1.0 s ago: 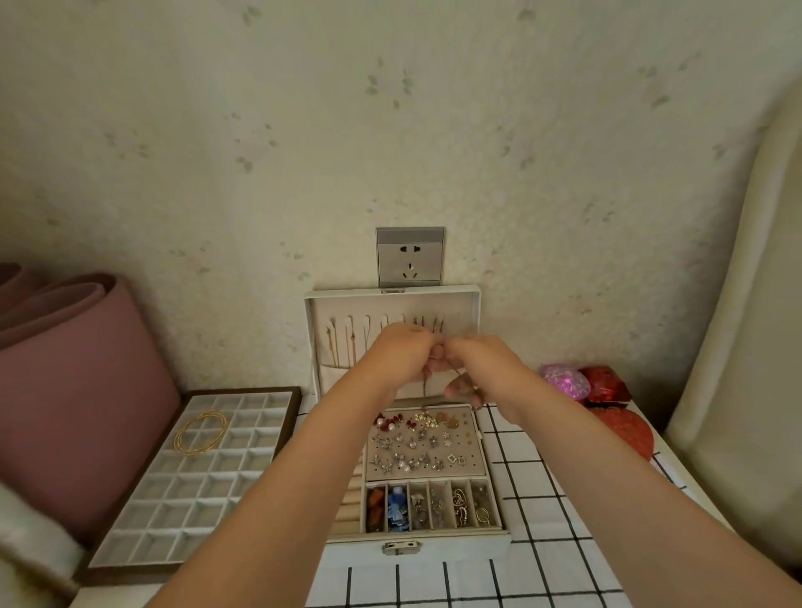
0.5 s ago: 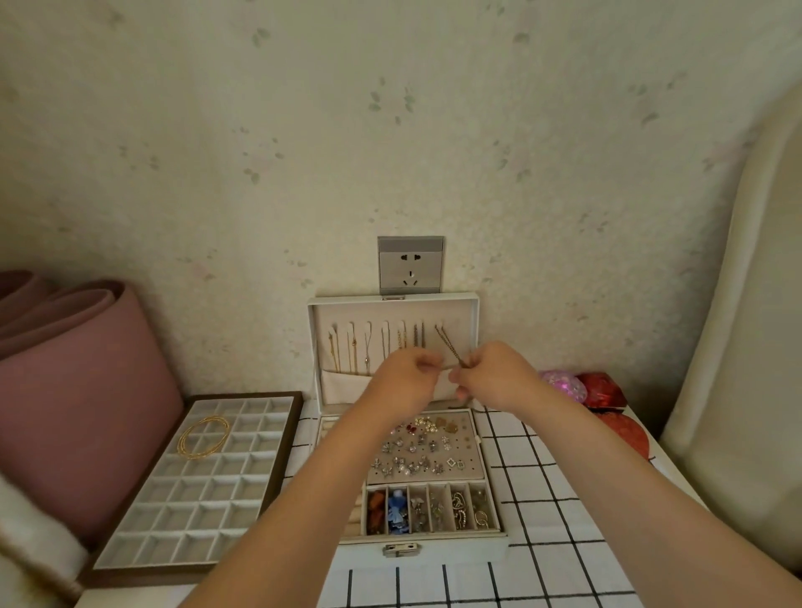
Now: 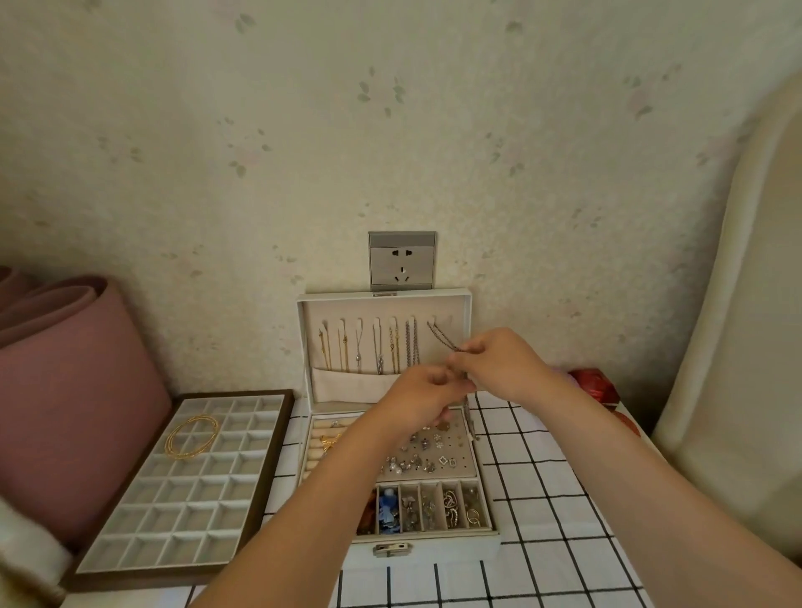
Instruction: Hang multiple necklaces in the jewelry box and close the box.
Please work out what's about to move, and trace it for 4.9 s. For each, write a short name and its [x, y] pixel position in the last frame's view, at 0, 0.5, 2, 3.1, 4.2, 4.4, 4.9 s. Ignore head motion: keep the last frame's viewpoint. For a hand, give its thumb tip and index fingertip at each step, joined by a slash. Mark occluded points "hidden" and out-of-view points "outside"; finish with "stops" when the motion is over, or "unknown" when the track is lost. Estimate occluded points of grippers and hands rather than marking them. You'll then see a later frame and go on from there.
dark silver chain necklace: [447, 342] [436, 353] [430, 342] stops
dark silver chain necklace: hidden hidden outside outside [459, 322] [453, 311] [454, 328]
left hand: [475, 381]/[474, 388] [429, 361]/[440, 358] [322, 495]/[330, 501] outside [444, 317]/[438, 348] [437, 311]/[430, 343] [441, 324]/[435, 358]
right hand: [448, 356]/[454, 377] [442, 379]/[450, 398] [335, 498]/[324, 497] [290, 599]/outside [467, 317]/[469, 321] [464, 303]/[468, 313] [459, 328]/[465, 337]

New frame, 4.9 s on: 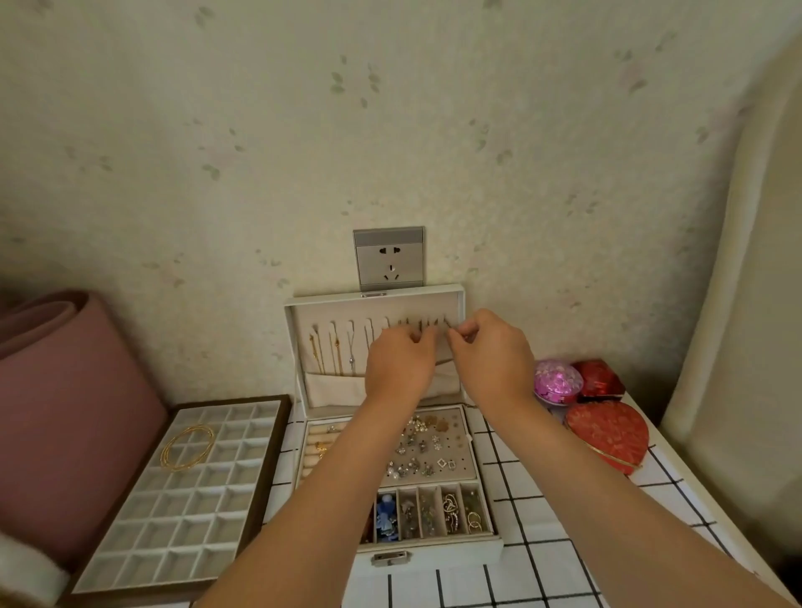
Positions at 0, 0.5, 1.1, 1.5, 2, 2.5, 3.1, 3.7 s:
dark silver chain necklace: [446, 326] [449, 349] [457, 347] [450, 354] [439, 344] stops
left hand: [433, 322]/[429, 358] [437, 355]/[450, 344] [482, 386]/[493, 394] [472, 370]/[481, 387] [427, 388]/[425, 366] [432, 381]/[429, 367] [421, 379]/[417, 341] [301, 319]/[263, 284]
right hand: [453, 325]/[459, 334] [436, 370]/[439, 389] [455, 360]/[465, 382] [467, 411]/[470, 423] [442, 335]/[436, 342] [443, 355]/[428, 350] [447, 357]/[433, 341] [445, 333]/[473, 258]

